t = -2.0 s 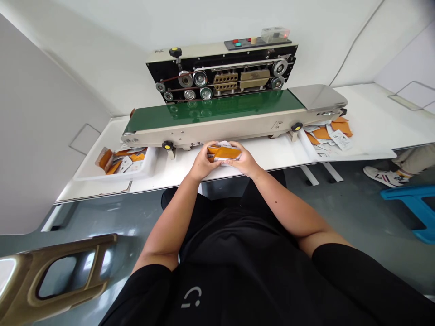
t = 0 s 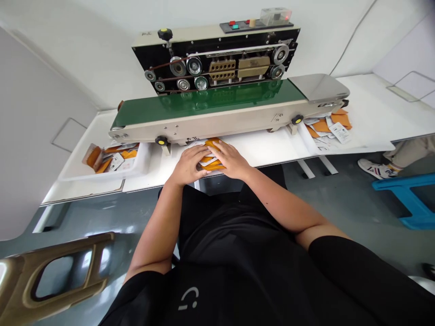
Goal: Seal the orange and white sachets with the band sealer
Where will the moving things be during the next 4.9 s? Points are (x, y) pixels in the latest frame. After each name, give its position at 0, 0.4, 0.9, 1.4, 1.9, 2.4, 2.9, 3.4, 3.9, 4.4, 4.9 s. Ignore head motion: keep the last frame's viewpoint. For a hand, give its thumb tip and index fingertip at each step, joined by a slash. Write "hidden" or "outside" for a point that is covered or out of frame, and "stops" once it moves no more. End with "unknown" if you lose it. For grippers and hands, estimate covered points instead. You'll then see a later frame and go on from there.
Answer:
white sachet: hidden hidden hidden (196, 148) (187, 145) (185, 146) (185, 144) (188, 141) (191, 144) stops
left hand: (214, 175)/(214, 152) (200, 152)/(198, 144) (199, 153)/(199, 146) (199, 154)/(200, 146) (183, 147)/(183, 145) (181, 146)/(179, 147) (180, 145)/(176, 146) (185, 147)/(180, 140) (186, 149)/(186, 142) stops
right hand: (212, 169)/(207, 147) (218, 165)/(208, 150) (217, 167)/(212, 144) (216, 168)/(212, 145) (227, 155)/(219, 139) (236, 154)/(226, 141) (227, 153)/(220, 145) (225, 152)/(221, 144) (215, 158)/(218, 144) (213, 157)/(219, 144) (230, 148)/(225, 138)

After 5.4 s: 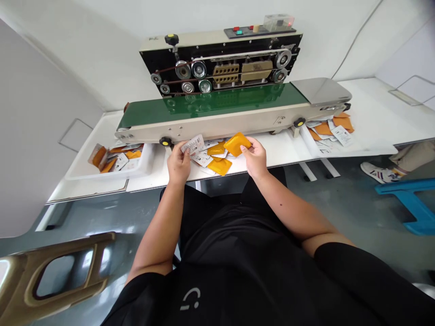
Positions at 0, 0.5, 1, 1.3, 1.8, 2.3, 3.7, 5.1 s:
orange sachet: (237, 145) (268, 108) (281, 72) (269, 70) (269, 70) (269, 70) (269, 70) hidden
white sachet: (194, 145) (194, 145) (194, 146) (192, 147) (237, 119) (274, 73) (204, 84) (204, 84)
left hand: (188, 149)/(187, 142) (188, 149)/(187, 142) (187, 149)/(187, 142) (187, 151)/(187, 149) (201, 168)/(203, 158) (195, 164)/(196, 154) (180, 156)/(180, 154) (180, 156)/(177, 155)
right hand: (242, 144)/(244, 136) (273, 109)/(275, 107) (287, 71)/(290, 69) (259, 103)/(258, 100) (239, 124)/(241, 123) (288, 74)/(288, 71) (216, 171)/(212, 158) (299, 73)/(310, 71)

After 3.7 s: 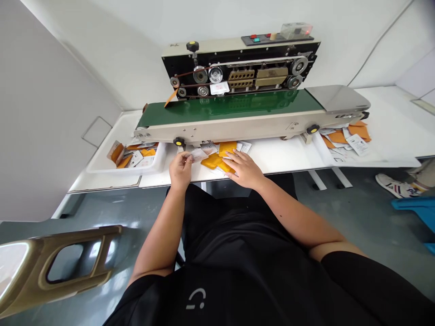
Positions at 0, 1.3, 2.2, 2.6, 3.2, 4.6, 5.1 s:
white sachet: hidden (316, 75) (283, 79) stops
white sachet: (196, 155) (196, 154) (201, 154) (208, 163) (306, 74) (244, 89) (244, 89)
left hand: (192, 156)/(191, 155) (192, 156)/(189, 155) (197, 158)/(194, 158) (204, 165)/(200, 167) (204, 164)/(202, 163) unknown
right hand: (226, 173)/(222, 159) (315, 80)/(326, 78) (274, 106)/(270, 98) (217, 160)/(213, 159) (302, 85)/(314, 78) (264, 162)/(258, 160) (260, 162)/(254, 161)

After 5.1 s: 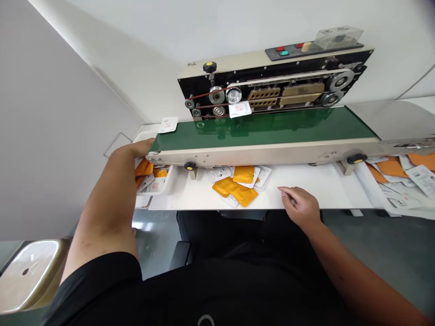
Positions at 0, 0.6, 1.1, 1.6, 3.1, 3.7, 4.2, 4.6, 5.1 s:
stack of orange and white sachets: (240, 185) (240, 185) (240, 185) (241, 186) (256, 182) stops
white sachet: hidden hidden hidden hidden (221, 173) (223, 173) (211, 173) (227, 187) outside
orange sachet: (245, 195) (245, 195) (245, 195) (246, 198) (252, 205) (252, 205) (252, 205) (252, 205) (244, 201)
left hand: (164, 149)/(156, 150) (137, 132)/(137, 133) (209, 198)/(215, 195) (225, 189)/(222, 176) (229, 194)/(228, 178) (228, 191)/(227, 180) (211, 185)/(218, 177) (230, 204)/(239, 200) (240, 208)/(252, 203)
right hand: (284, 194)/(276, 191) (284, 192)/(278, 189) (257, 196)/(252, 184) (247, 204)/(241, 187) (270, 265)/(257, 257) (258, 254)/(249, 243) (259, 241)/(258, 237) (250, 218)/(242, 207) (402, 109)/(395, 105)

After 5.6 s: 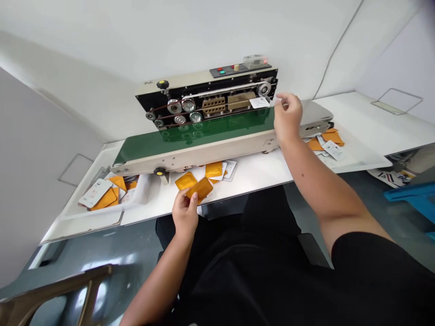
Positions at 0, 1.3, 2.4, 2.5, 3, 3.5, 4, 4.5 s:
orange sachet: (200, 190) (283, 92) (223, 112) stops
white sachet: hidden (209, 191) (216, 180) (258, 115) (272, 97) (142, 126) stops
orange sachet: (186, 181) (186, 181) (186, 181) (185, 179) (186, 179) (188, 179) (196, 195) (181, 186)
left hand: (195, 192)/(193, 190) (205, 198)/(206, 191) (207, 190)/(205, 185) (201, 191)/(196, 182) (197, 193)/(194, 183) (198, 193)/(194, 180) (190, 199)/(197, 195) (179, 189)/(176, 186)
right hand: (275, 102)/(270, 101) (291, 96)/(290, 98) (220, 179)/(221, 178) (263, 123)/(263, 123) (281, 100)/(289, 95) unknown

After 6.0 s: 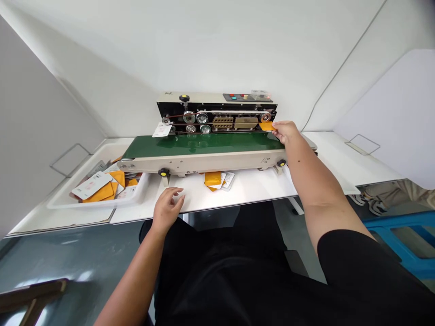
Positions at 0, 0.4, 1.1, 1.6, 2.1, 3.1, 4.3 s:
stack of orange and white sachets: (218, 181) (218, 181) (199, 192) (199, 190) (204, 187) stops
orange sachet: (267, 127) (255, 129) (255, 129) (255, 129) (255, 129) (255, 129) hidden
white sachet: hidden hidden (199, 198) (193, 193) (182, 197) (266, 126) (220, 130)
left hand: (182, 195)/(183, 191) (187, 197)/(187, 192) (200, 207)/(199, 191) (185, 198)/(189, 194) (182, 202)/(174, 204) (188, 206)/(190, 200) (183, 194)/(185, 191)
right hand: (269, 124)/(274, 123) (234, 174)/(232, 169) (209, 200)/(202, 191) (209, 200)/(205, 186) (188, 205)/(188, 202) (274, 129)/(275, 126) (198, 211)/(197, 194)

